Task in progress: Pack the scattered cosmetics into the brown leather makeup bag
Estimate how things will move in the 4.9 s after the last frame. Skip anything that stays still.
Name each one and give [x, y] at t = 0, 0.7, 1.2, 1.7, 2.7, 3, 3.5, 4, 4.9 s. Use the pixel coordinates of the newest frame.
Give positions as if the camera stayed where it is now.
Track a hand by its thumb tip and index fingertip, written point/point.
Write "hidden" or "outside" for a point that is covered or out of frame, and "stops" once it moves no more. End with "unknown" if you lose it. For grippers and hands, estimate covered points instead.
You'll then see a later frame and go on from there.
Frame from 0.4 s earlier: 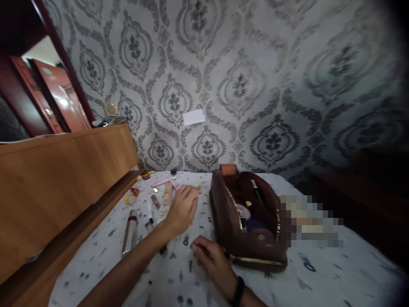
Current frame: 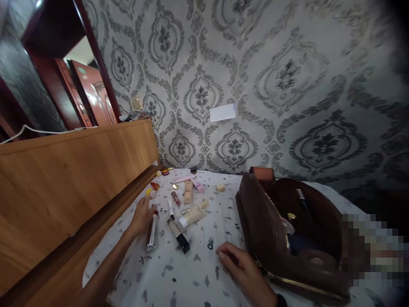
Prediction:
left hand: [155, 206]/[154, 198] [160, 210]/[162, 204] [181, 210]/[185, 209] [183, 211]/[183, 212] [177, 198]/[175, 198] stops
right hand: [218, 252]/[220, 261] [204, 210]/[200, 206] [202, 208]/[200, 208] [206, 210]/[202, 206] [205, 204]/[205, 202] [204, 203]/[205, 204] stops

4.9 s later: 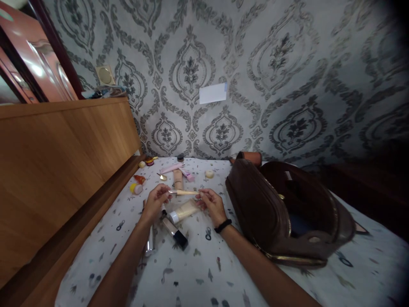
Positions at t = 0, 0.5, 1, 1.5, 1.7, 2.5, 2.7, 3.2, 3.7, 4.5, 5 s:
beige-handled makeup brush: [184, 193] [185, 193] [186, 194] [184, 195] [187, 201] [195, 213] [198, 212] [199, 209] [202, 200] [301, 175] [333, 184]
left hand: [171, 193]/[169, 190] [171, 193]/[169, 190] [171, 192]/[169, 190] [171, 193]/[170, 189] [173, 193]/[172, 189] [188, 192]/[186, 186] [192, 192]/[191, 187] [192, 192]/[189, 188] [194, 186]/[190, 178] [283, 155]/[262, 149] [322, 168]/[328, 164]
right hand: [199, 192]/[199, 192] [200, 192]/[200, 189] [198, 194]/[200, 192] [199, 199]/[201, 198] [201, 207]/[205, 201] [206, 236]/[205, 228] [208, 234]/[209, 228] [215, 229]/[213, 224] [220, 226]/[218, 222] [224, 229]/[221, 225] [223, 229]/[219, 224]

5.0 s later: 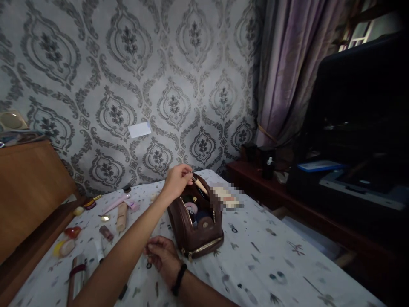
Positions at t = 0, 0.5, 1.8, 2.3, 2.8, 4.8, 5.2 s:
left hand: [192, 175]/[193, 172] [196, 181]/[199, 181] unknown
right hand: [147, 246]/[149, 243] [146, 247]/[149, 243] [142, 247]/[144, 243] [143, 248]/[146, 245] [131, 230]/[134, 230] [138, 219]/[139, 224] [137, 219]/[138, 224]

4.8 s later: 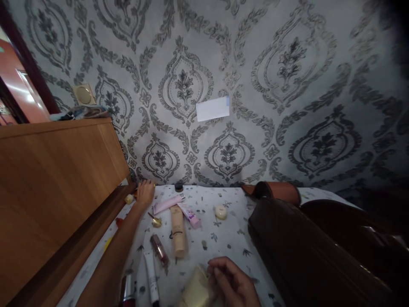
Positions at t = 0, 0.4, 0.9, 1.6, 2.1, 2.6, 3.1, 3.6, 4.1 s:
small gold bottle: hidden [152, 192] [157, 218] [174, 285] outside outside outside outside outside
left hand: [153, 187]/[155, 185] [151, 190]/[149, 192] [151, 207]/[146, 216] [163, 267]/[162, 256] [174, 306]/[174, 290] [172, 292]/[172, 297] [174, 300]/[177, 288] [176, 304]/[179, 289] [170, 289]/outside
right hand: [213, 266]/[208, 268] [211, 267]/[207, 269] [211, 271]/[208, 268] [201, 299]/[194, 283] outside/[199, 296] outside/[204, 299] outside/[206, 298] outside/[209, 296] outside/[206, 305]

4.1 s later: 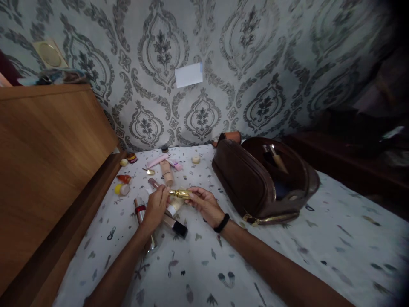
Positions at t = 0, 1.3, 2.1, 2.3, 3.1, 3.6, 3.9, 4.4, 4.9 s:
small gold bottle: [180, 194] [182, 193] [185, 193] [184, 193] [189, 192] [209, 198] [222, 183] [300, 151] [305, 151]
left hand: [169, 187]/[169, 198] [173, 189]/[172, 192] [175, 191]/[173, 185] [172, 189]/[172, 194] [179, 193]/[176, 190] [204, 192]/[197, 191] [215, 181]/[204, 174] [285, 142]/[269, 139] [295, 144]/[287, 145]
right hand: [190, 193]/[188, 191] [191, 192]/[190, 190] [193, 188]/[192, 193] [192, 188]/[192, 193] [201, 188]/[195, 194] [221, 198]/[210, 202] [222, 191]/[207, 201] stops

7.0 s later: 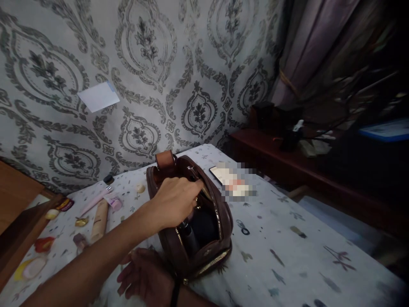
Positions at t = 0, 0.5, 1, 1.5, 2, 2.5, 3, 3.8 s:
left hand: [190, 198]/[195, 197] [195, 199]/[194, 200] [161, 189]/[166, 189] [105, 239]/[112, 235] [91, 262]/[98, 262] [96, 233]/[92, 226] [103, 217]/[101, 208] [137, 191]/[142, 183]
right hand: [134, 251]/[122, 264] [134, 252]/[122, 264] [133, 253]/[121, 264] [128, 255]/[121, 264] [122, 258]/[118, 265] [119, 263]/[116, 268] [120, 261]/[117, 267] [123, 254]/[119, 263]

